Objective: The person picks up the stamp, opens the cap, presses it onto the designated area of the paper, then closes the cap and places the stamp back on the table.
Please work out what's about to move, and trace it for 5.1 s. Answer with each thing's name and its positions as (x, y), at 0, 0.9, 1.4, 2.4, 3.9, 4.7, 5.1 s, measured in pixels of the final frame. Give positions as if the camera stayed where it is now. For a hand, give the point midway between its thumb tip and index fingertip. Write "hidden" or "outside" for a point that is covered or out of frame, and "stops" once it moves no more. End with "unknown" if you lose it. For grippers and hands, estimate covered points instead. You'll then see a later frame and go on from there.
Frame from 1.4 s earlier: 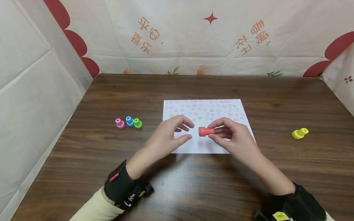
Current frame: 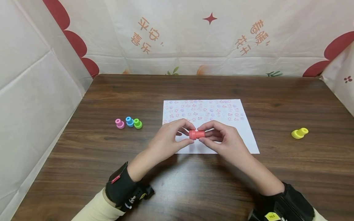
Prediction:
red stamp: (198, 134) (201, 134) (232, 123) (203, 119) (190, 122) stops
red stamp cap: (191, 134) (194, 134) (157, 122) (161, 127) (161, 129) stops
left hand: (200, 136) (202, 135) (169, 125) (170, 128) (169, 131) stops
right hand: (204, 136) (206, 136) (236, 125) (209, 118) (193, 122) stops

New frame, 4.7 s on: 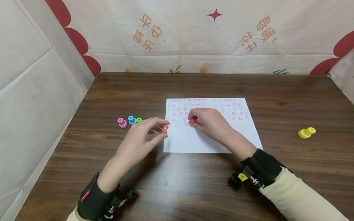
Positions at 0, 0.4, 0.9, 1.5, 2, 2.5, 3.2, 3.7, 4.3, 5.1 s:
red stamp: (193, 121) (193, 121) (192, 123) (193, 123) (192, 122) (192, 121) (195, 113) (191, 125) (189, 127) (179, 121)
red stamp cap: (165, 129) (166, 131) (167, 131) (170, 130) (170, 130) (172, 128) (172, 127) (177, 127) (181, 128) (172, 122)
left hand: (174, 130) (175, 132) (176, 132) (178, 131) (179, 131) (180, 130) (180, 129) (185, 128) (190, 129) (182, 124)
right hand: (196, 122) (197, 123) (197, 124) (197, 123) (197, 122) (197, 122) (200, 114) (195, 126) (193, 129) (201, 124)

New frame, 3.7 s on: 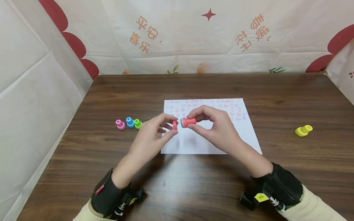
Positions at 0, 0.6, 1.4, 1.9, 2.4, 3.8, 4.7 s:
red stamp: (189, 122) (187, 125) (177, 119) (154, 109) (126, 101) (95, 99) (105, 116)
red stamp cap: (175, 125) (180, 125) (170, 120) (152, 114) (128, 105) (98, 102) (108, 119)
left hand: (183, 126) (188, 127) (180, 122) (160, 113) (134, 104) (103, 101) (112, 118)
right hand: (193, 123) (191, 126) (199, 121) (215, 116) (235, 111) (295, 101) (307, 109)

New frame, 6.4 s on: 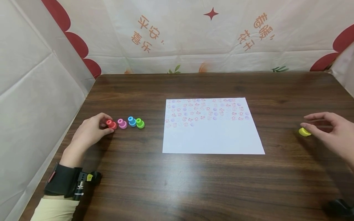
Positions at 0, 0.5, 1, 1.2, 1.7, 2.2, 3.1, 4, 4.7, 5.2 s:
yellow stamp: (305, 131) (305, 131) (307, 130) (307, 130) (308, 130) (308, 129) (300, 129) (260, 128) (226, 124) (210, 128)
yellow stamp cap: (301, 133) (301, 133) (301, 133) (302, 133) (302, 133) (302, 131) (294, 130) (254, 129) (220, 125) (204, 129)
left hand: (117, 125) (116, 125) (114, 125) (114, 125) (114, 125) (113, 123) (126, 119) (153, 122) (183, 127) (199, 133)
right hand: (312, 120) (311, 124) (314, 127) (314, 127) (314, 125) (314, 124) (307, 124) (264, 128) (235, 126) (218, 130)

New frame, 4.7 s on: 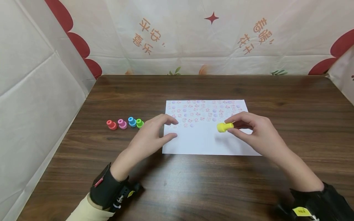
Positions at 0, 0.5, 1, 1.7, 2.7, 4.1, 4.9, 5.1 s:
yellow stamp: (225, 127) (209, 130) (203, 133) (211, 127) (205, 118) (195, 124) stops
yellow stamp cap: (219, 128) (203, 131) (196, 133) (182, 132) (172, 129) stops
left hand: (182, 129) (198, 135) (203, 137) (190, 133) (179, 129) stops
right hand: (233, 129) (217, 132) (211, 135) (216, 129) (210, 117) (202, 123) stops

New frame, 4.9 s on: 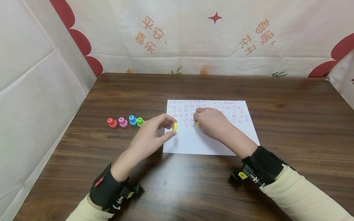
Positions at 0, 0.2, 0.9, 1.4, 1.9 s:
yellow stamp: (197, 123) (198, 123) (201, 121) (197, 124) (182, 117)
yellow stamp cap: (175, 126) (175, 127) (185, 124) (190, 125) (175, 117)
left hand: (181, 128) (181, 128) (191, 125) (197, 126) (184, 118)

